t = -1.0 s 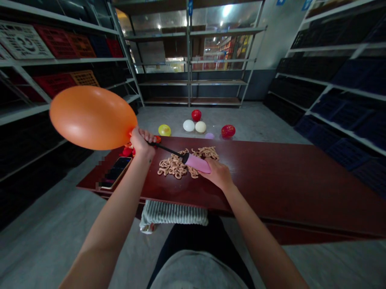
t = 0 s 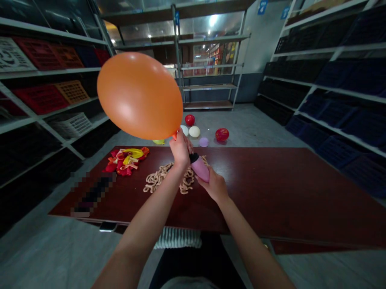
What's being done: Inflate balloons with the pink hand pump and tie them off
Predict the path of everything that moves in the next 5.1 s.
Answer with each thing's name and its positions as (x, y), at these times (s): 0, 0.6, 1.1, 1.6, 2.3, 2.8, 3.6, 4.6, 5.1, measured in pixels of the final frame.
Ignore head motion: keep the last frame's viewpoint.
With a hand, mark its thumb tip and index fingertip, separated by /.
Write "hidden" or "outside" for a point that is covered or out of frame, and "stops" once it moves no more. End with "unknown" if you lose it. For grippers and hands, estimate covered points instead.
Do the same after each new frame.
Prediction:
orange balloon: (141, 96) (79, 156) (26, 98) (150, 84) (66, 144) outside (126, 71) outside (132, 96)
pink hand pump: (200, 168) (184, 177) (188, 173) (201, 168) (185, 177) (185, 176) (200, 166) (187, 175) (198, 168)
left hand: (182, 127)/(184, 143) (136, 146)/(138, 160) (113, 119)/(121, 140) (185, 122)/(186, 140) (131, 145)/(132, 159) (104, 124)/(112, 146) (180, 127)/(182, 145) (102, 117)/(114, 141) (176, 124)/(179, 142)
right hand: (197, 177)/(204, 169) (191, 185)/(195, 175) (192, 182)/(196, 171) (196, 177)/(203, 168) (191, 186)/(194, 174) (193, 183)/(195, 171) (198, 175)/(203, 164) (193, 183)/(196, 171) (196, 178)/(202, 168)

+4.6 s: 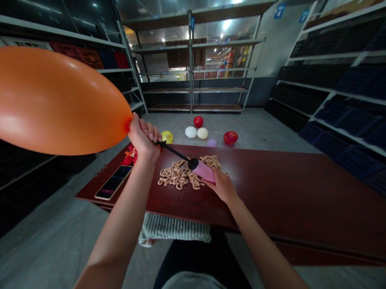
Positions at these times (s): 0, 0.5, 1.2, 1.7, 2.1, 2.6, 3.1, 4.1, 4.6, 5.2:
orange balloon: (60, 101) (160, 94) (139, 148) (93, 152) (101, 135) (138, 137) (122, 147) (120, 140) (127, 142) (82, 147)
pink hand pump: (201, 169) (211, 165) (200, 182) (205, 180) (208, 179) (202, 171) (205, 176) (203, 164) (215, 173) (227, 171)
left hand: (135, 111)/(143, 133) (195, 122)/(196, 138) (175, 152)/(178, 166) (147, 142)/(150, 156) (149, 139)/(150, 152) (179, 147)/(177, 157) (165, 147)/(164, 157) (170, 139)/(175, 155) (169, 141)/(168, 152) (152, 135)/(159, 152)
right hand: (204, 179)/(208, 169) (208, 175)/(214, 166) (204, 186)/(195, 172) (208, 183)/(205, 170) (211, 181)/(210, 170) (200, 175)/(205, 164) (206, 180)/(208, 170) (200, 168)/(206, 160) (216, 176)/(217, 169) (223, 174)/(229, 165)

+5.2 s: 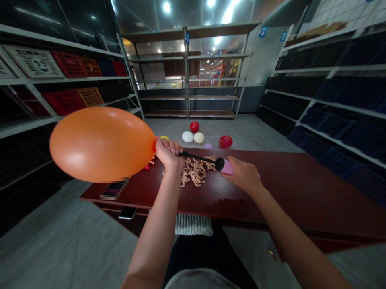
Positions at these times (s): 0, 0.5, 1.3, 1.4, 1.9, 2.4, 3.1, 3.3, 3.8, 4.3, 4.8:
orange balloon: (103, 144) (142, 138) (113, 122) (91, 125) (128, 129) (110, 137) (106, 167) (105, 143) (129, 139) (129, 140) (133, 150)
pink hand pump: (226, 166) (210, 163) (225, 157) (224, 155) (210, 158) (216, 161) (208, 159) (206, 159) (212, 164) (223, 171) (206, 163)
left hand: (160, 136)/(167, 150) (180, 139)/(183, 152) (154, 127)/(157, 142) (151, 125)/(156, 141) (176, 135)/(179, 150) (164, 136)/(165, 147) (162, 137)/(169, 153) (171, 138)/(175, 152) (173, 139)/(173, 150) (167, 141)/(168, 151) (183, 142)/(183, 152)
right hand: (222, 171)/(226, 163) (207, 168)/(213, 161) (221, 162)/(228, 154) (221, 161)/(227, 152) (206, 162)/(212, 153) (214, 166)/(220, 158) (205, 164)/(208, 152) (201, 164)/(205, 150) (210, 167)/(213, 161) (222, 175)/(226, 169) (202, 168)/(207, 158)

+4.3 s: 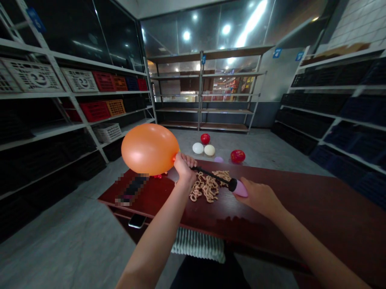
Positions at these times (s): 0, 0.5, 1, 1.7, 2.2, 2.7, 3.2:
orange balloon: (150, 149) (153, 158) (146, 156) (122, 165) (145, 150) (124, 148) (145, 152)
pink hand pump: (238, 188) (221, 178) (230, 181) (226, 170) (222, 172) (238, 176) (216, 176)
left hand: (184, 152)/(184, 162) (198, 155)/(198, 165) (188, 154)/(187, 161) (184, 150)/(188, 162) (186, 149)/(187, 159) (175, 146)/(176, 157) (191, 155)/(194, 166)
right hand: (236, 192)/(240, 186) (216, 183)/(221, 173) (228, 186)/(233, 179) (221, 175)/(227, 164) (220, 177)/(225, 168) (235, 181)/(241, 173) (212, 183)/(219, 174)

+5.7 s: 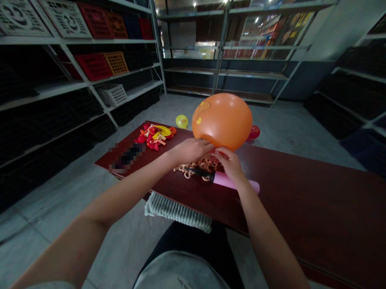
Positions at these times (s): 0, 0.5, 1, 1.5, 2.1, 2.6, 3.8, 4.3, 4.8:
orange balloon: (222, 122) (224, 124) (224, 124) (227, 124) (226, 88) (233, 86) (229, 97) (231, 105) (233, 91)
beige elastic band: hidden (183, 162) (176, 144) (185, 144) (199, 96) (219, 89) hidden (232, 107) (222, 109)
left hand: (211, 155)/(211, 155) (187, 166)/(185, 165) (175, 143)/(174, 143) (187, 146)/(188, 143) (202, 99)/(207, 95) (223, 97)/(224, 94) (233, 115)/(238, 117) (226, 103)/(227, 104) (222, 101)/(223, 102)
right hand: (214, 152)/(211, 154) (217, 151)/(215, 151) (217, 151)/(216, 152) (220, 146)/(219, 148) (223, 108)/(222, 111) (225, 105)/(221, 110) (235, 106)/(226, 108) (245, 101)/(240, 116) (217, 119)/(212, 119)

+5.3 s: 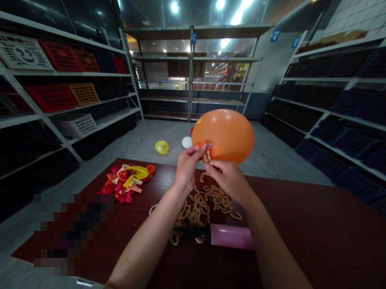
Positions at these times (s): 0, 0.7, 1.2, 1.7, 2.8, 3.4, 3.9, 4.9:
orange balloon: (223, 136) (199, 154) (232, 128) (220, 136) (230, 139) (237, 136) (216, 140) (215, 147)
beige elastic band: (207, 155) (240, 160) (232, 166) (215, 156) (210, 151) (216, 149) (223, 151) (217, 152)
left hand: (208, 146)/(210, 149) (230, 175)/(236, 176) (224, 166)/(228, 160) (212, 151)/(210, 154) (220, 154)/(217, 159) (216, 148)/(223, 155) (223, 160)/(225, 159) (217, 151)/(214, 147)
right hand: (207, 163)/(210, 174) (235, 154)/(247, 165) (229, 155)/(236, 172) (225, 157)/(222, 158) (216, 165)/(213, 169) (221, 156)/(218, 159) (228, 156)/(223, 158) (219, 156)/(216, 157)

